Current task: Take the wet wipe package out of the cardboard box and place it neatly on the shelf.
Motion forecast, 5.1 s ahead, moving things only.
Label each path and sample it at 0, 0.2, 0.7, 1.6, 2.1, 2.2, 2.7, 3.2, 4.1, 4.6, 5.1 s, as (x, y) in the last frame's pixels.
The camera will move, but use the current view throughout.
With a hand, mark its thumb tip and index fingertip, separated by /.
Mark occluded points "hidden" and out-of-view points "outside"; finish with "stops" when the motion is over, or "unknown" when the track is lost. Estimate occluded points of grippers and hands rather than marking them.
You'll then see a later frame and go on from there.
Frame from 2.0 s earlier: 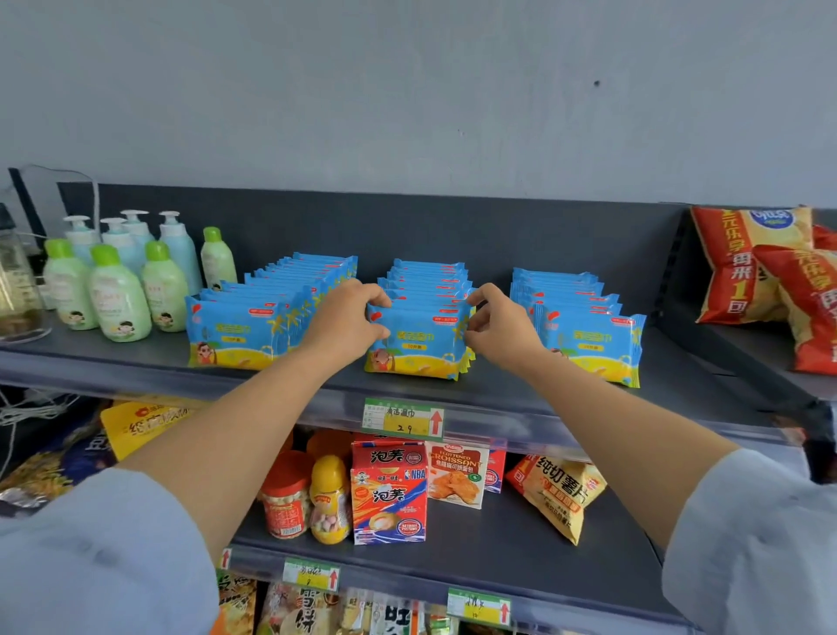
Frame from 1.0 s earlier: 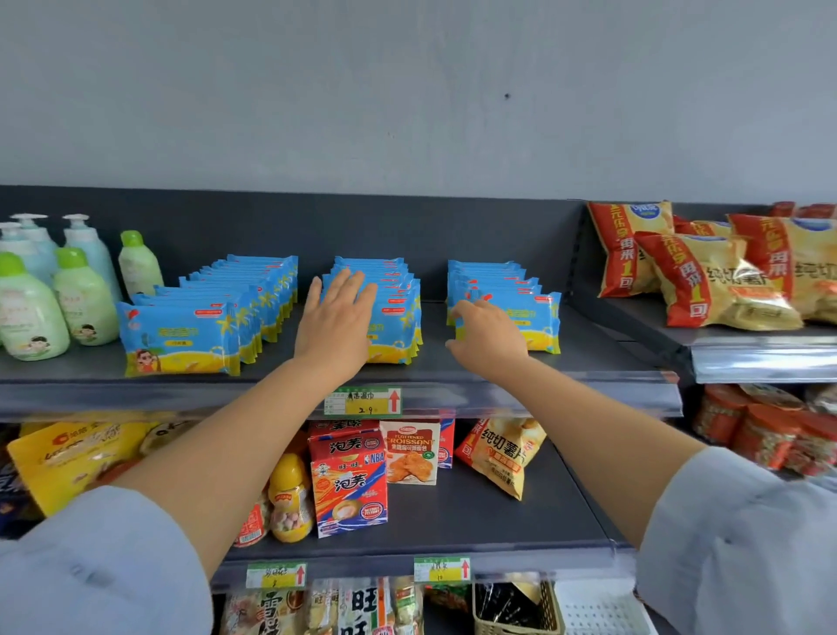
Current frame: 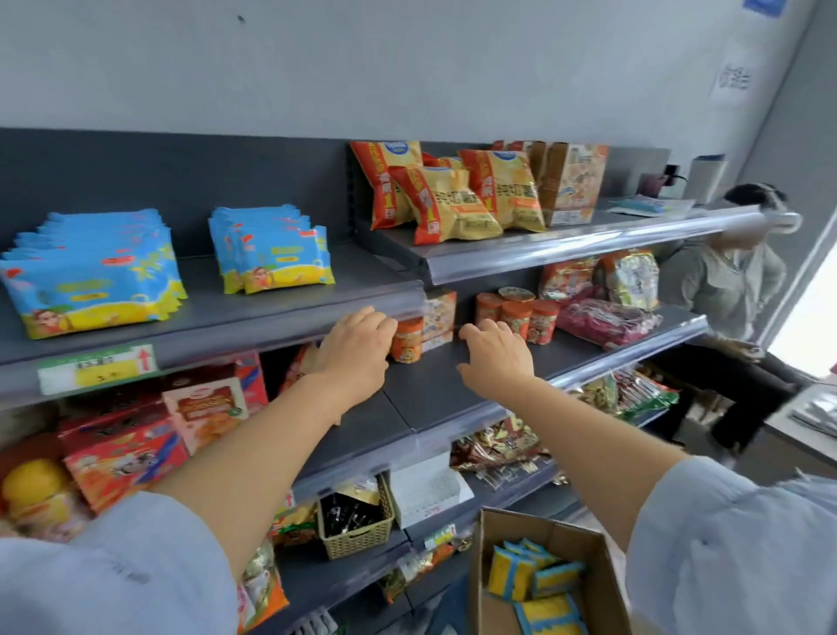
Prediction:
blue and yellow wet wipe pack: (562, 630) (562, 630) (562, 630) (562, 630) (562, 630) outside (548, 619) (522, 624) (508, 523) (429, 474) (286, 452)
blue and yellow wet wipe pack: (547, 611) (547, 611) (547, 611) (547, 611) (547, 611) (548, 615) (557, 632) outside (545, 533) (471, 447) (341, 386)
left hand: (384, 353)/(392, 321) (444, 395)/(449, 369) (512, 488)/(518, 469) (532, 634)/(535, 625) outside outside (527, 620)/(512, 617) outside (484, 537)/(480, 514) (389, 478)/(389, 458) (250, 445)/(257, 419)
right hand: (459, 360)/(463, 330) (516, 400)/(519, 374) (567, 496)/(562, 472) (573, 631)/(564, 619) (536, 622)/(536, 599) (529, 620)/(538, 601) (527, 596)/(562, 626) (523, 630)/outside (547, 522)/(545, 517) (475, 427)/(469, 421) (361, 359)/(354, 347)

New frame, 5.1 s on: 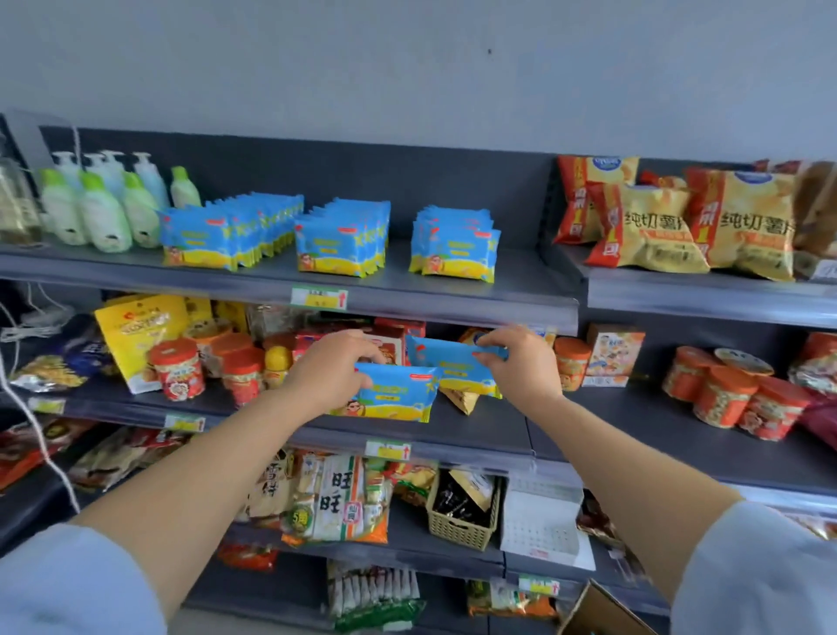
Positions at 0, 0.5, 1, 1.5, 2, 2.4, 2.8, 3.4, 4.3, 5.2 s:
blue and yellow wet wipe pack: (390, 391) (337, 312) (319, 283) (316, 276) (320, 245) (325, 254) stops
blue and yellow wet wipe pack: (454, 365) (385, 276) (331, 239) (327, 238) (338, 224) (338, 224) (338, 224) hidden hidden hidden
left hand: (373, 378)/(384, 363) (320, 300)/(329, 282) (304, 275)/(312, 260) (303, 267)/(312, 252) (301, 231)/(309, 213) (309, 238)/(316, 219) (310, 244)/(308, 227) (334, 251)/(338, 216) (562, 412)/(569, 390) (607, 633)/(619, 626)
right hand: (480, 350)/(480, 338) (406, 258)/(409, 249) (347, 225)/(350, 218) (344, 231)/(354, 226) (367, 242)/(363, 225) (368, 242)/(367, 231) (368, 241)/(368, 236) (391, 256)/(397, 232) (630, 436)/(637, 406) outside

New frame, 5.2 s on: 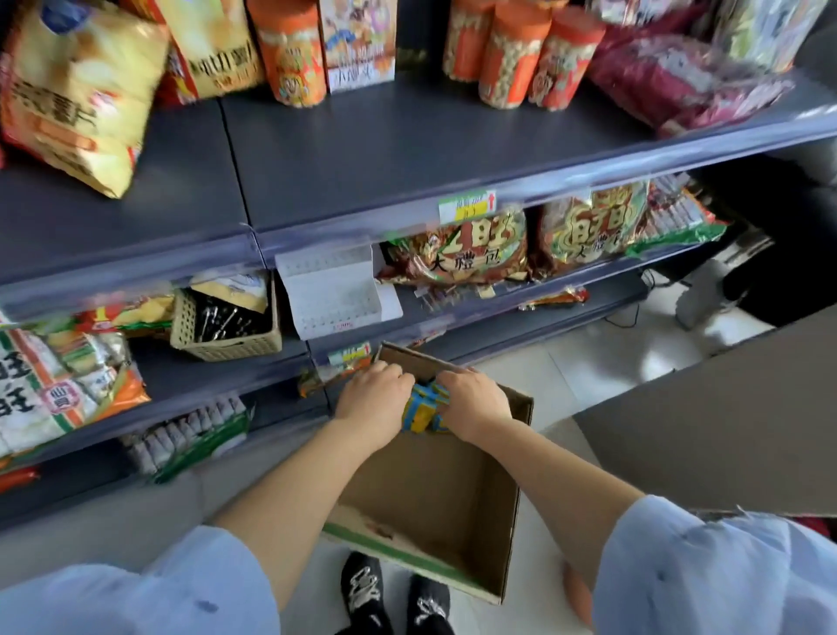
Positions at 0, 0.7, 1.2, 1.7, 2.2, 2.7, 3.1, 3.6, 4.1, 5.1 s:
blue and yellow wet wipe pack: (418, 411) (392, 435) (387, 444) (397, 428) (311, 379) outside hidden hidden hidden hidden
blue and yellow wet wipe pack: (429, 397) (413, 432) (408, 450) (416, 461) (414, 392) (279, 298) outside hidden hidden hidden
left hand: (393, 399)/(407, 383) (395, 426)/(371, 408) (388, 447)/(384, 431) (395, 445)/(391, 428) (298, 378)/(298, 364) outside unknown
right hand: (440, 399)/(439, 378) (431, 437)/(421, 440) (424, 442)/(402, 406) (440, 448)/(437, 430) (433, 376)/(438, 362) (315, 260)/(327, 252) outside unknown

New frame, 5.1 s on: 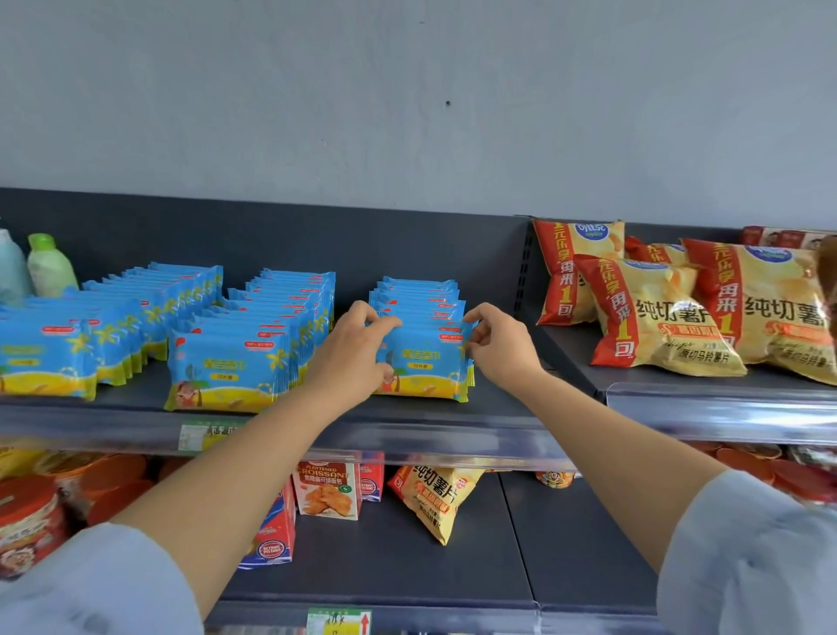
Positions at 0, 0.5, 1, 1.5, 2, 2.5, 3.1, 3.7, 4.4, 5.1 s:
left hand: (394, 366)/(397, 315) (398, 367)/(402, 307) (469, 403)/(487, 358) (620, 535)/(638, 486) outside outside outside outside outside outside
right hand: (469, 342)/(466, 322) (479, 349)/(480, 317) (543, 413)/(548, 365) (692, 575)/(681, 535) outside outside outside outside outside outside

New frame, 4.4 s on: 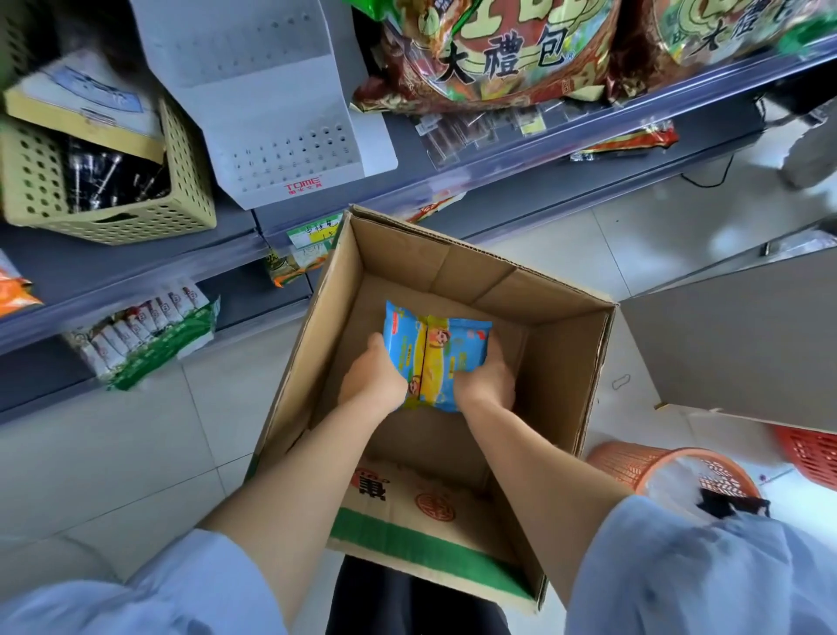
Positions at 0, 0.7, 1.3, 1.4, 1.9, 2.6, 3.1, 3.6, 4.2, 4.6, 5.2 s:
blue and yellow wet wipe pack: (407, 354) (318, 310) hidden hidden hidden hidden hidden hidden hidden hidden hidden
blue and yellow wet wipe pack: (454, 360) (466, 323) hidden hidden hidden hidden hidden hidden hidden hidden hidden
left hand: (398, 378)/(384, 353) (233, 315)/(238, 284) unknown
right hand: (465, 366)/(493, 328) (492, 291)/(446, 250) unknown

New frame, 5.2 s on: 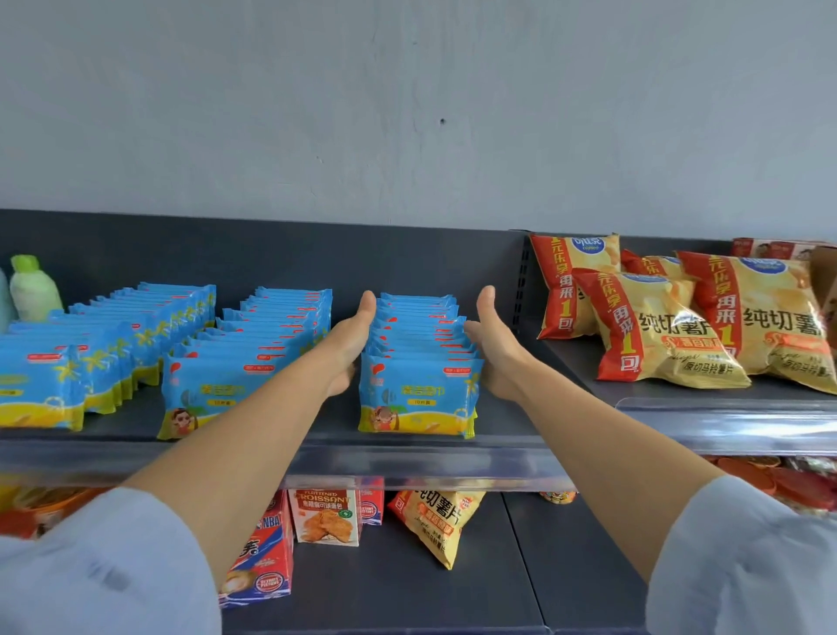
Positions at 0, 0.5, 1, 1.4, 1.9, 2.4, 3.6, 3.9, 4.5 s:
left hand: (378, 292)/(401, 331) (370, 280)/(396, 314) (372, 273)/(395, 316) (380, 265)/(406, 315) (385, 268)/(405, 314) (381, 256)/(385, 303) (403, 250)/(390, 287) (425, 303)/(427, 303) (418, 399)/(414, 328)
right hand: (484, 290)/(434, 330) (481, 287)/(449, 323) (481, 281)/(453, 319) (474, 282)/(447, 321) (469, 272)/(438, 316) (473, 272)/(446, 309) (447, 256)/(436, 285) (427, 283)/(422, 293) (456, 412)/(437, 342)

